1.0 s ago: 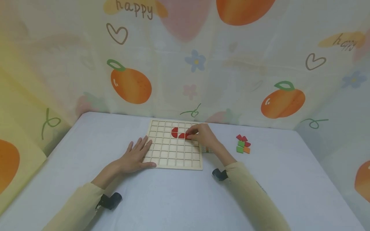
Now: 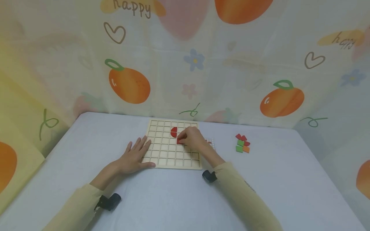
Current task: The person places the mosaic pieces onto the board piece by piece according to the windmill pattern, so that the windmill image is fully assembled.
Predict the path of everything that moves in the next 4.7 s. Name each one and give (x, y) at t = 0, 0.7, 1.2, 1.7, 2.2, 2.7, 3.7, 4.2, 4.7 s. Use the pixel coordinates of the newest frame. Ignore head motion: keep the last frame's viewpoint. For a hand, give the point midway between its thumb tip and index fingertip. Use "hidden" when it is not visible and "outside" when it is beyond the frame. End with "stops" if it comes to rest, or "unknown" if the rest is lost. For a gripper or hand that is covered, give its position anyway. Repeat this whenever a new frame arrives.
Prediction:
red quarter-circle tile: (238, 136) (238, 136) (238, 136) (238, 136) (238, 136) (238, 136) (234, 135) (220, 135) (211, 136)
right hand: (175, 140) (177, 138) (193, 131) (212, 132) (230, 133) (233, 136) (229, 133) (217, 133) (209, 135)

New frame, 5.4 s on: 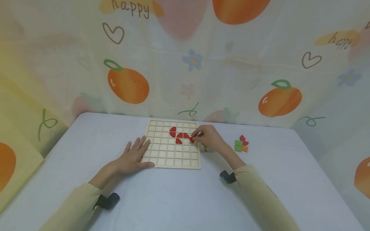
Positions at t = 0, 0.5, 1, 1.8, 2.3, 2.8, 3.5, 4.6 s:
red quarter-circle tile: (192, 140) (180, 146) stops
right hand: (188, 138) (177, 143) (177, 146) (175, 147) (181, 143) (200, 136) (226, 136) (241, 145)

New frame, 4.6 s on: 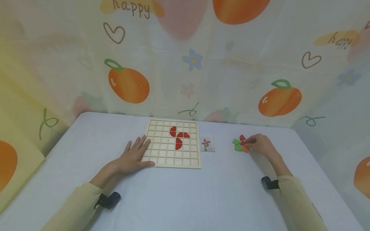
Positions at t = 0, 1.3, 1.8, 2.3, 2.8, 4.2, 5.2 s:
red quarter-circle tile: (243, 142) (232, 136) (218, 135) (203, 136) (190, 137) (171, 140) (171, 140)
right hand: (241, 144) (229, 136) (215, 134) (201, 135) (187, 135) (169, 136) (168, 137)

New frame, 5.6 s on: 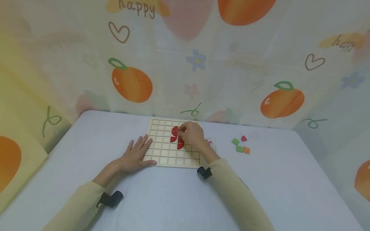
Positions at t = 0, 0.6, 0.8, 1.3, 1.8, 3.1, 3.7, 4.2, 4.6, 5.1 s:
red quarter-circle tile: (244, 139) (244, 139) (244, 139) (244, 139) (243, 139) (239, 136) (224, 132) (208, 133) (198, 132) (182, 135)
right hand: (175, 132) (200, 127) (210, 126) (228, 128) (238, 134) (236, 135) (221, 131) (205, 131) (195, 131) (179, 133)

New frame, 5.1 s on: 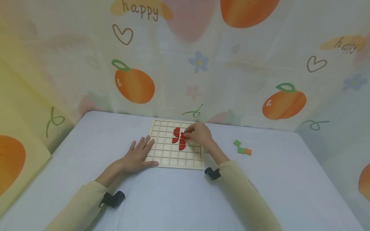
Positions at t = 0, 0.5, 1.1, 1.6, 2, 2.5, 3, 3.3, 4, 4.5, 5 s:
red quarter-circle tile: (184, 136) (173, 139) (169, 139) stops
right hand: (181, 134) (170, 137) (166, 137) (165, 137) (166, 138) (167, 137) (181, 131) (193, 131) (227, 137) (235, 143) (233, 139)

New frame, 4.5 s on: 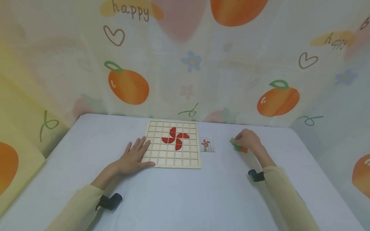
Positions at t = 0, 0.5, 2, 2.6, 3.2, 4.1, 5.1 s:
green square tile: (234, 141) (231, 140) (199, 138) (184, 139) (172, 145) stops
right hand: (231, 141) (229, 137) (196, 136) (180, 138) (169, 143) (168, 145) (200, 140)

